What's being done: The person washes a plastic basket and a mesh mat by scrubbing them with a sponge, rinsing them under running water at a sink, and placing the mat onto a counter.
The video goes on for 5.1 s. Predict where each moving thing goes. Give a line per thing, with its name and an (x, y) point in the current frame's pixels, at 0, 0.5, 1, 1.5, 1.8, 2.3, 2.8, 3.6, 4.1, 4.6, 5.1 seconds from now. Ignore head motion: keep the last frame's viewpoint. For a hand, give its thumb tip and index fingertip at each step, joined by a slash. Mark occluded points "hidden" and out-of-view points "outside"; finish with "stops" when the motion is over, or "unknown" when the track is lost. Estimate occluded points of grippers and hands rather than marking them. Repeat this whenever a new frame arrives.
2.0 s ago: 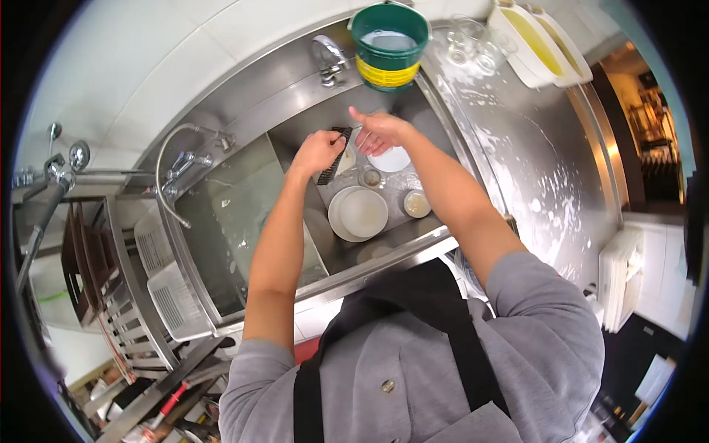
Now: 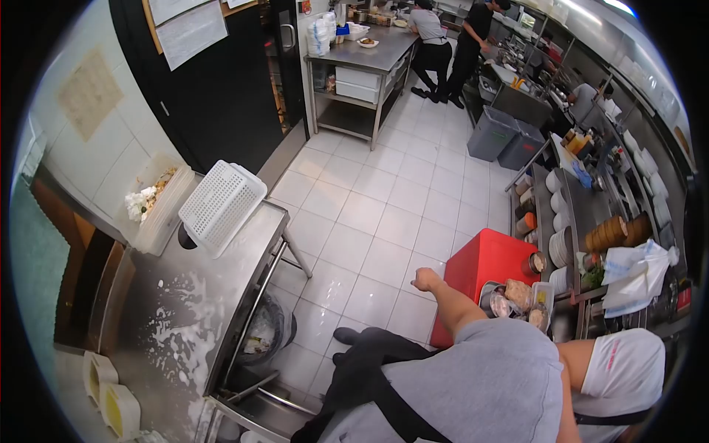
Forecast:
black mesh mat: hidden hidden hidden (307, 42) (370, 62) (371, 115) (470, 115) (543, 204) (555, 231) (447, 206) (452, 208)

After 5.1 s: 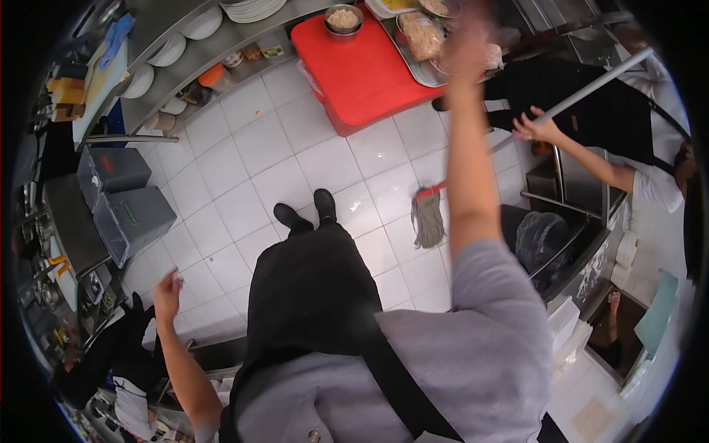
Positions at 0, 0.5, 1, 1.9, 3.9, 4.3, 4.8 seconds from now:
black mesh mat: (395, 189) (392, 180) (391, 84) (272, 147) (399, 82) (401, 99) (403, 120)
left hand: (177, 281)/(176, 271) (199, 303)/(201, 302) (195, 306)/(196, 299) (217, 165)/(229, 155) (179, 275)/(183, 270) (178, 277)/(181, 271) (192, 299)/(196, 291)
right hand: (441, 83)/(436, 69) (406, 182)/(408, 180) (413, 127)/(408, 119) (260, 220)/(230, 203) (426, 83)/(429, 79) (422, 75)/(428, 66) (418, 127)/(423, 127)

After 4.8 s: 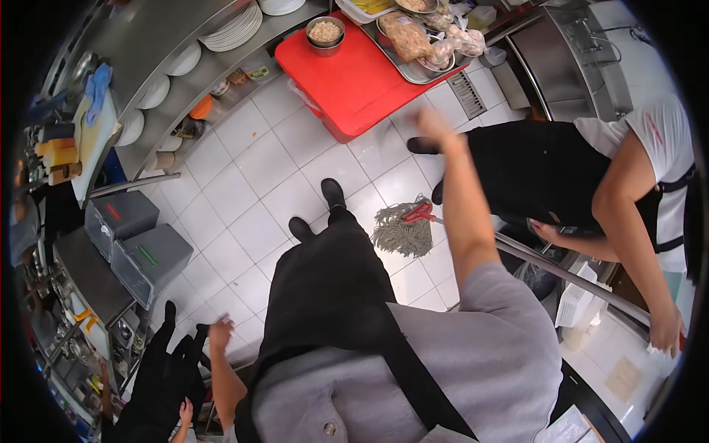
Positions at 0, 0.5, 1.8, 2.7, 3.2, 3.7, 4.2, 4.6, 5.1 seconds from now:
black mesh mat: (401, 122) hidden (286, 113) (221, 76) (181, 23) (181, 23) (181, 23) hidden hidden
white plastic basket: (578, 295) (578, 295) (578, 295) (578, 295) (578, 295) (578, 295) (578, 295) (578, 295) (578, 309)
left hand: (230, 329)/(232, 320) (219, 327)/(220, 321) (129, 276)/(148, 241) (126, 121)/(135, 111) (122, 161)/(135, 161) (193, 178)/(194, 186) (291, 97)/(289, 105) (298, 179)/(289, 183) (310, 158)/(302, 160)
right hand: (420, 132)/(425, 131) (415, 164)/(411, 159) (284, 251)/(269, 224) (206, 59)/(213, 64) (311, 130)/(323, 134) (372, 296)/(377, 303) (528, 306)/(518, 304) (561, 333)/(553, 316) (569, 329)/(571, 327)

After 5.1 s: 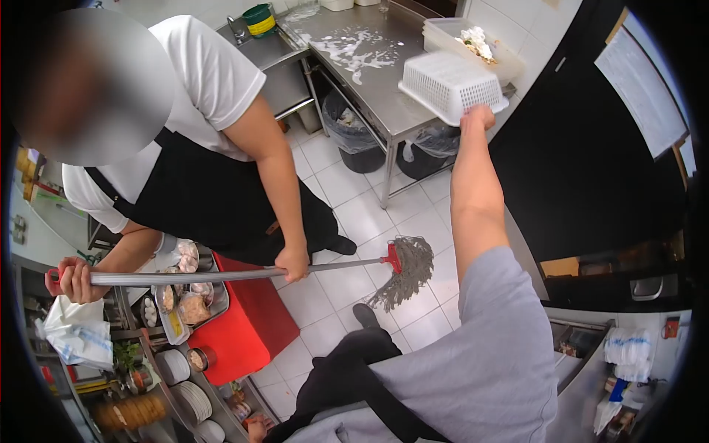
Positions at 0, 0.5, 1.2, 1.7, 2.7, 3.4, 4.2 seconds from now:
white plastic basket: (452, 86) (451, 113) (456, 104) (435, 164) (429, 134) (442, 88) (442, 112)
left hand: (264, 410)/(268, 412) (280, 408)/(275, 403) (280, 404)/(280, 405) (296, 233)/(314, 223) (375, 246)/(384, 247) (282, 387)/(287, 393) (290, 374)/(292, 381)
right hand: (477, 105)/(476, 99) (484, 131)/(485, 128) (486, 135)/(481, 136) (496, 165)/(486, 163) (495, 169)/(477, 159) (490, 130)/(480, 127) (497, 146)/(481, 145)

